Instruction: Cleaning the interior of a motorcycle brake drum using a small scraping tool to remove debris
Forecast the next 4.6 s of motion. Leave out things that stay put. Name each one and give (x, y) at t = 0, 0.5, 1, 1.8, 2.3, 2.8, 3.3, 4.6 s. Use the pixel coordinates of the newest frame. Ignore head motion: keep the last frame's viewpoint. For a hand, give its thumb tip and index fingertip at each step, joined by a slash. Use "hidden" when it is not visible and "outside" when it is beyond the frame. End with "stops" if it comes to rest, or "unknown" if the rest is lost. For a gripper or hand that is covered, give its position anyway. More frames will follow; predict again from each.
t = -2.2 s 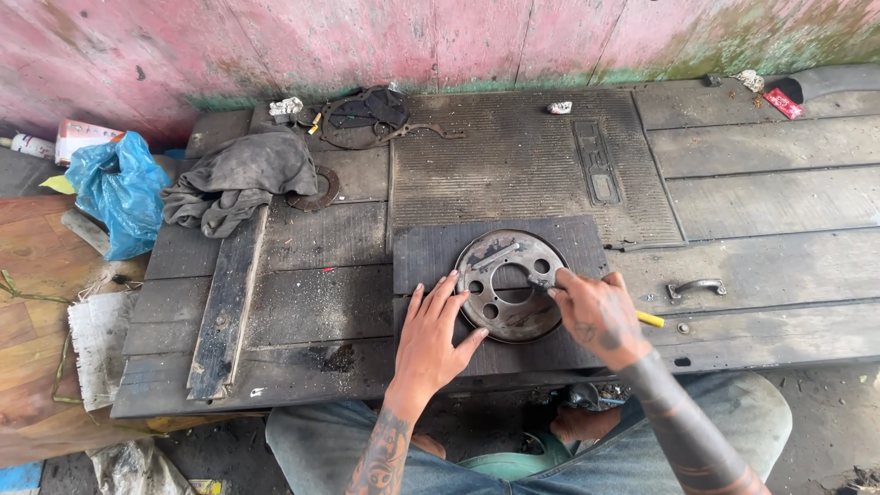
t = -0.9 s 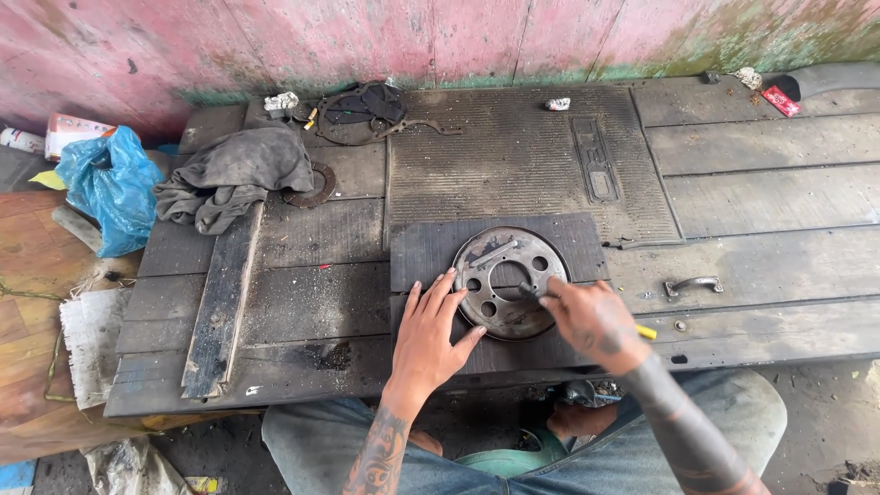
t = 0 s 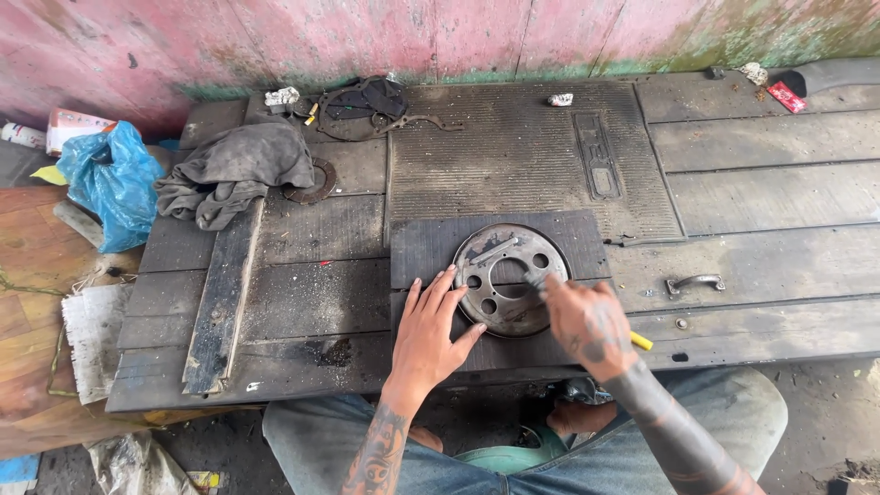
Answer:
small yellow-handled wire brush: (588, 311) (605, 292) (581, 314) (611, 287) (605, 290) (590, 299) (592, 300) (597, 293)
right hand: (552, 300)/(554, 296) (568, 284)/(572, 280) (556, 301)/(556, 298) (570, 286)/(572, 273) (567, 279)/(571, 275) (557, 285)/(560, 288) (559, 288)/(564, 291) (565, 278)/(562, 273)

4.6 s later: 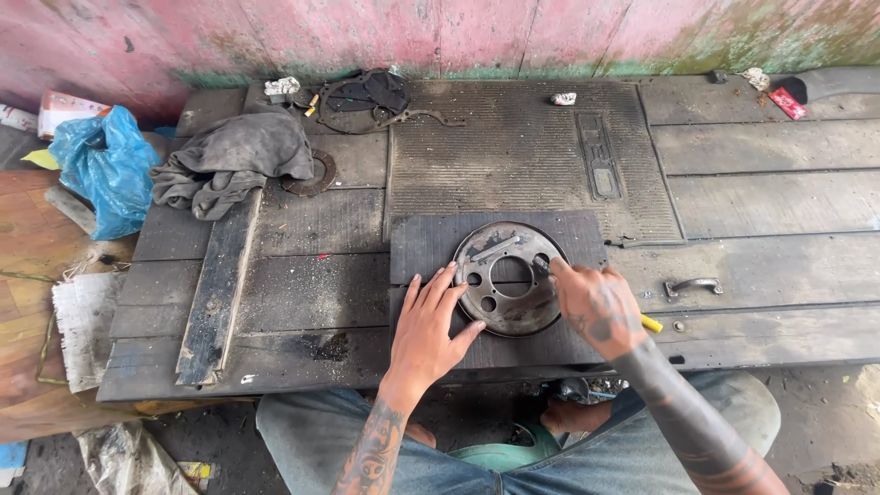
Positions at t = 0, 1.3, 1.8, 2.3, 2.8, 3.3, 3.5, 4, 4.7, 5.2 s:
round metal brake drum plate with holes: (510, 279) (510, 277) (510, 276) (510, 278) (510, 278) (512, 269) (511, 269) (515, 273) stops
small yellow-handled wire brush: (597, 294) (592, 303) (586, 316) (589, 318) (574, 330) (548, 349) (570, 345) (647, 328) (643, 350) (630, 334)
left hand: (483, 325)/(463, 287) (483, 323)/(463, 286) (482, 324)/(463, 287) (486, 326)/(464, 288) (487, 327)/(463, 290) (484, 329)/(467, 290) (484, 328)/(468, 291) (484, 327)/(471, 291) (532, 331)/(512, 284) (529, 341)/(521, 282)
right hand: (566, 278)/(562, 273) (561, 288)/(561, 291) (555, 301)/(556, 295) (547, 299)/(551, 300) (540, 310)/(545, 296) (516, 326)/(525, 326) (527, 326)/(536, 319) (613, 313)/(622, 306) (613, 338)/(617, 325) (599, 316)/(602, 309)

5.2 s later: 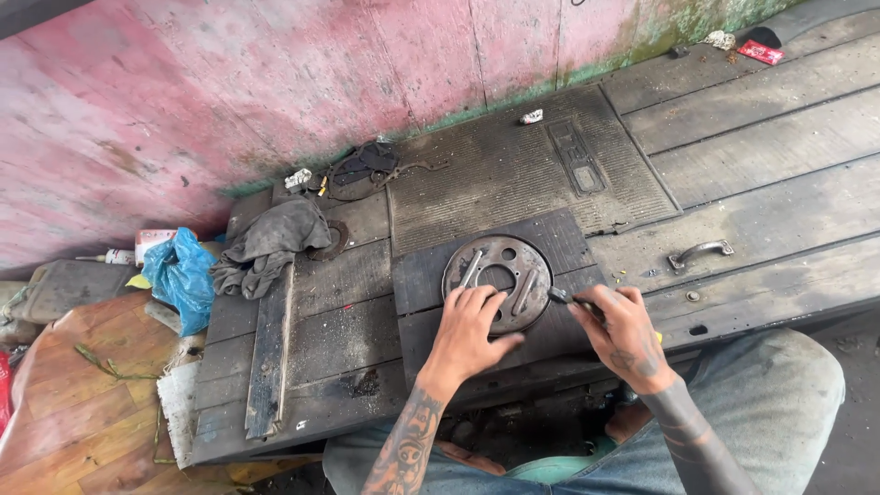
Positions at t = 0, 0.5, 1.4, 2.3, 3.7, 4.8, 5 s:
round metal brake drum plate with holes: (498, 282) (491, 289) (472, 288) (452, 287) (449, 281) (447, 286) (449, 294)
small yellow-handled wire brush: (605, 316) (575, 298) (565, 293) (545, 269) (529, 255) (518, 252) (528, 233)
left hand: (522, 345)/(503, 294) (516, 343)/(507, 298) (467, 333)/(467, 288) (445, 331)/(446, 293) (427, 326)/(439, 292) (425, 330)/(434, 297) (417, 335)/(433, 296)
right hand: (572, 306)/(575, 300) (549, 306)/(549, 299) (528, 287)/(533, 288) (497, 275)/(507, 270) (496, 252)/(500, 254) (489, 244)/(500, 254) (501, 230)/(505, 232)

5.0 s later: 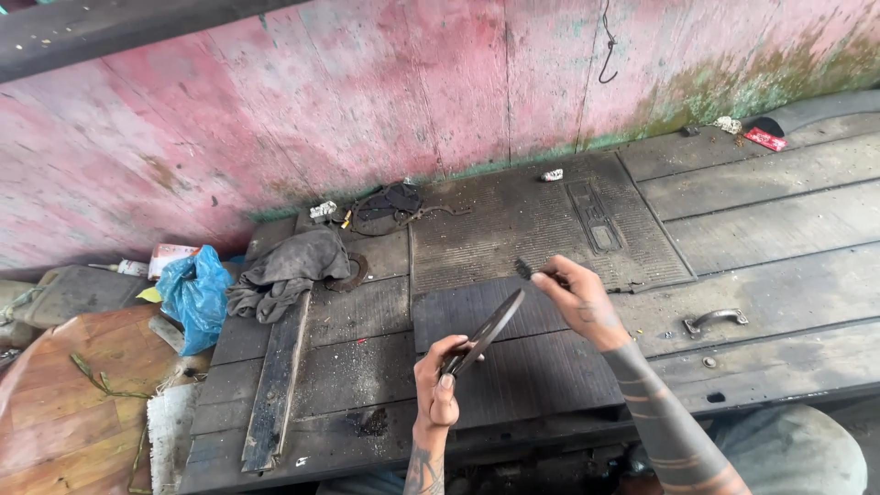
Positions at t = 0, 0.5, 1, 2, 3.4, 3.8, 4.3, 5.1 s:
round metal brake drum plate with holes: (484, 337) (478, 342) (485, 344) (482, 346) (458, 332) (454, 327) (454, 330) (464, 348)
small yellow-handled wire brush: (564, 285) (549, 306) (553, 331) (564, 295) (536, 283) (534, 303) (519, 330) (512, 357)
left hand: (451, 376)/(467, 338) (464, 367)/(467, 326) (482, 364)/(491, 331) (469, 371)/(477, 347) (446, 354)/(450, 335) (445, 345)/(451, 328) (436, 340)/(455, 346) (440, 378)/(432, 333)
right hand: (537, 279)/(541, 281) (523, 292)/(514, 302) (522, 325)/(516, 305) (533, 321)/(534, 312) (495, 300)/(500, 291) (500, 316)/(503, 311) (490, 360)/(492, 352) (482, 383)/(481, 371)

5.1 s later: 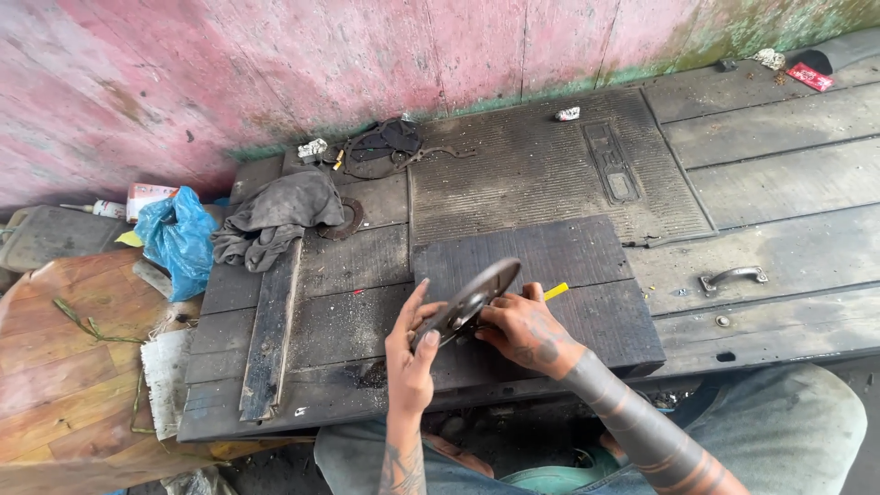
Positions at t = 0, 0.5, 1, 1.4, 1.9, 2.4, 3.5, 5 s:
round metal brake drum plate with holes: (467, 302) (469, 287) (450, 279) (449, 284) (451, 285) (458, 285) (467, 284) (482, 277)
small yellow-handled wire brush: (516, 311) (509, 299) (517, 299) (515, 292) (558, 255) (545, 278) (533, 284) (559, 195)
left hand: (441, 334)/(432, 286) (461, 297)/(445, 256) (409, 285)/(447, 283) (405, 294)/(445, 291) (409, 295)/(448, 291) (415, 294)/(455, 295) (433, 294)/(469, 296) (455, 291)/(487, 280)
right hand: (483, 337)/(483, 325) (477, 332)/(484, 324) (485, 323)/(492, 312) (491, 317)/(497, 305) (512, 286)/(523, 277) (510, 301)/(521, 291) (509, 302)/(516, 295) (510, 214)/(528, 223)

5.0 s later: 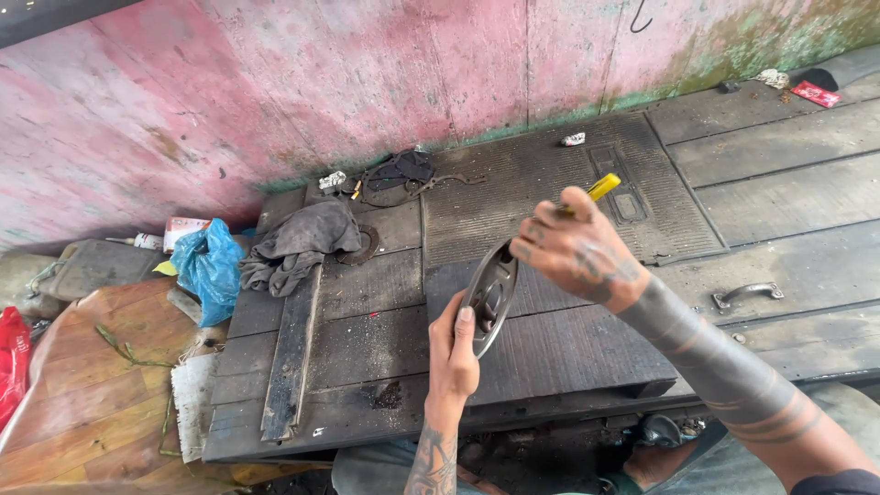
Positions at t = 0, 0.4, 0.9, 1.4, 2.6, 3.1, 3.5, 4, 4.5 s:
round metal brake drum plate with holes: (491, 296) (481, 300) (477, 303) (471, 305) (468, 317) (474, 329) (500, 337) (501, 347) (500, 347)
small yellow-handled wire brush: (561, 217) (535, 258) (504, 368) (522, 367) (568, 299) (513, 297) (559, 283) (526, 308) (575, 272)
left hand: (465, 309)/(496, 299) (428, 316)/(471, 291) (430, 327)/(463, 298) (417, 325)/(454, 303) (402, 332)/(437, 312) (411, 338)/(446, 319) (426, 332)/(466, 322) (438, 336)/(473, 322) (428, 337)/(475, 326)
right hand: (515, 236)/(533, 244) (480, 288)/(507, 295) (478, 362)/(480, 362) (496, 374)/(493, 369) (534, 329)/(535, 318) (479, 307)/(479, 300) (521, 288)/(523, 284) (488, 324)/(491, 317) (534, 279)/(540, 272)

